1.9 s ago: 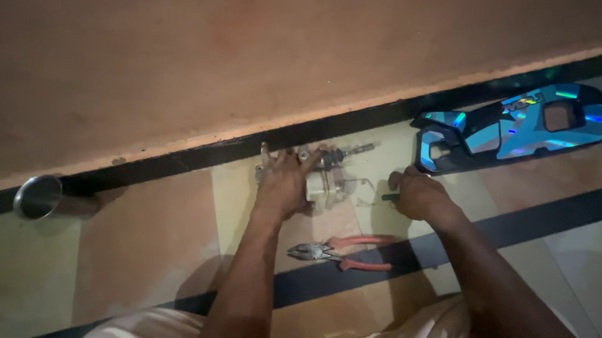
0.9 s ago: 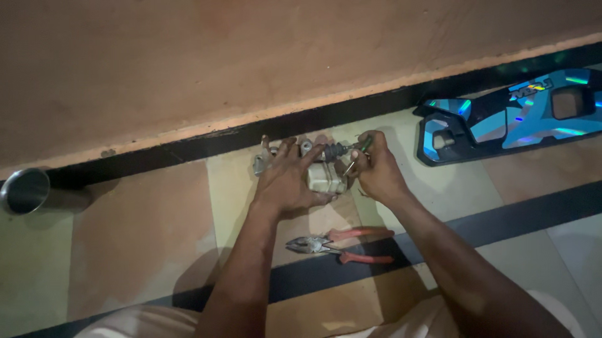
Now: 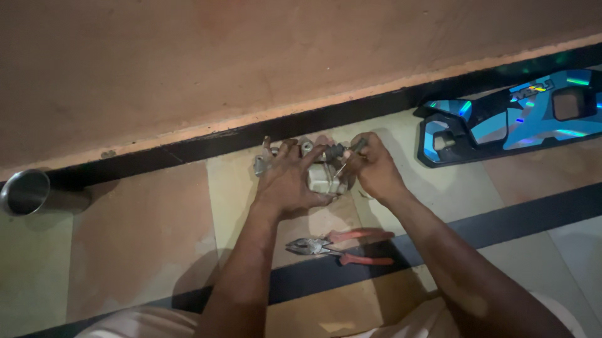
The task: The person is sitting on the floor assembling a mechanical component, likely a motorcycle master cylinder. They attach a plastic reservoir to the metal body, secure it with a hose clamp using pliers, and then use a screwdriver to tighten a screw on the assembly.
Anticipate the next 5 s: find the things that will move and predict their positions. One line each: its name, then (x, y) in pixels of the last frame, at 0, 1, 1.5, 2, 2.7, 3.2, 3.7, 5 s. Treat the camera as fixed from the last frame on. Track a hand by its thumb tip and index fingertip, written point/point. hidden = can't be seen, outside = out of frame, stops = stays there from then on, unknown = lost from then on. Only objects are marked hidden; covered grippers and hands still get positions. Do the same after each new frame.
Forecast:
green-handled screwdriver: (354, 153) (353, 155) (353, 157) (353, 158) (355, 158) (363, 175) (350, 183) (349, 186)
left hand: (332, 203)/(325, 143) (328, 204)/(323, 145) (326, 206)/(324, 146) (327, 208)/(324, 147) (328, 207)/(325, 148) (330, 205)/(324, 147) (325, 206)/(325, 148) (320, 214)/(328, 156)
right hand: (347, 155)/(353, 146) (346, 150)/(355, 146) (347, 152)/(354, 148) (345, 159)/(354, 153) (343, 156)/(350, 151) (347, 178)/(352, 174) (349, 181)/(339, 176) (348, 186)/(337, 178)

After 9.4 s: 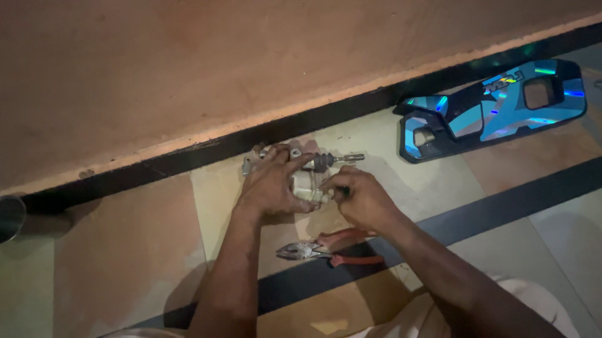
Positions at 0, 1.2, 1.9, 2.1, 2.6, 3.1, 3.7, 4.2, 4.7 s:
green-handled screwdriver: (341, 191) (336, 182) (338, 186) (343, 177) (354, 166) (350, 175) (342, 177) (330, 173) (331, 165)
left hand: (311, 213)/(310, 153) (312, 213)/(311, 154) (311, 213)/(310, 153) (319, 210)/(312, 150) (331, 198)/(293, 133) (332, 198)/(301, 146) (331, 197)/(300, 145) (329, 198)/(298, 145) (326, 198)/(298, 145)
right hand: (335, 194)/(322, 188) (337, 187)/(325, 183) (338, 185)/(323, 188) (340, 185)/(337, 173) (345, 172)/(347, 165) (347, 178)/(344, 169) (347, 178)/(340, 170) (334, 173)/(333, 168) (330, 171)/(330, 159)

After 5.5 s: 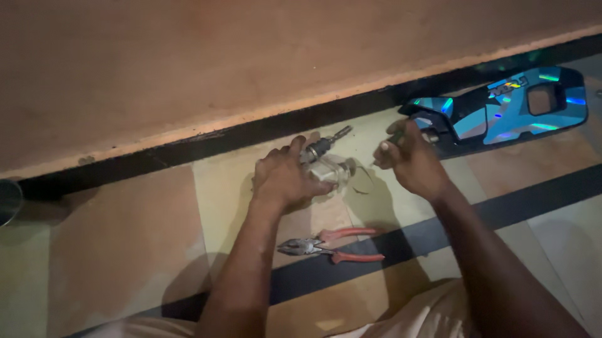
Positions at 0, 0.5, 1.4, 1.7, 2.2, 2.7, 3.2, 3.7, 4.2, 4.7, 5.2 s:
green-handled screwdriver: (391, 144) (360, 157) (349, 162) (376, 146) (358, 152) (357, 149) stops
left hand: (334, 191)/(304, 136) (330, 192)/(301, 139) (330, 190)/(302, 137) (327, 195)/(305, 140) (320, 203)/(311, 144) stops
right hand: (385, 142)/(392, 130) (355, 154)/(362, 141) (350, 163)/(353, 154) (371, 144)/(375, 134) (356, 148)/(355, 136) (353, 151)/(355, 139) (352, 150)/(353, 140) (348, 153)/(351, 145) (351, 152)/(351, 146) (352, 150)/(354, 142) (346, 151)/(349, 142)

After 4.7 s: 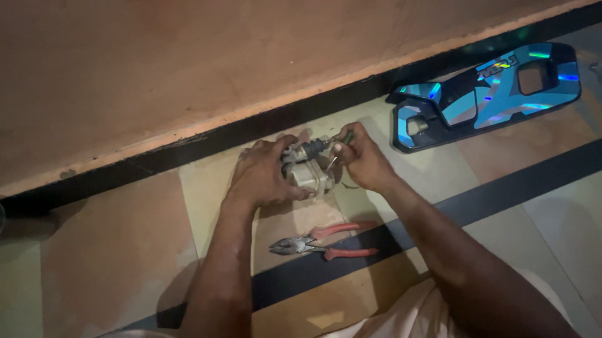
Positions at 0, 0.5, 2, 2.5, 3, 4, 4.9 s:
right hand: (338, 145)/(339, 137) (331, 146)/(334, 137) (335, 148)/(339, 138) (333, 150)/(337, 138) (333, 147)/(337, 138) (328, 155)/(330, 140) (337, 144)/(339, 136)

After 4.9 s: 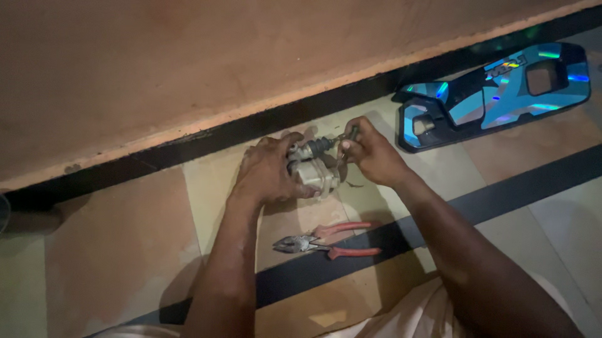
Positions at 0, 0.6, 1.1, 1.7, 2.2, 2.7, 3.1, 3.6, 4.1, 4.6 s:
green-handled screwdriver: (350, 140) (348, 141) (350, 140) (350, 141) (345, 148) (345, 141) (338, 145) (341, 142) (340, 138) (339, 135)
right hand: (344, 142)/(346, 134) (339, 142)/(340, 133) (344, 143)/(346, 134) (344, 143)/(346, 134) (338, 152)/(340, 144) (340, 146)/(343, 133) (332, 152)/(336, 134) (334, 148)/(338, 135) (331, 146)/(342, 128) (328, 142)/(341, 127)

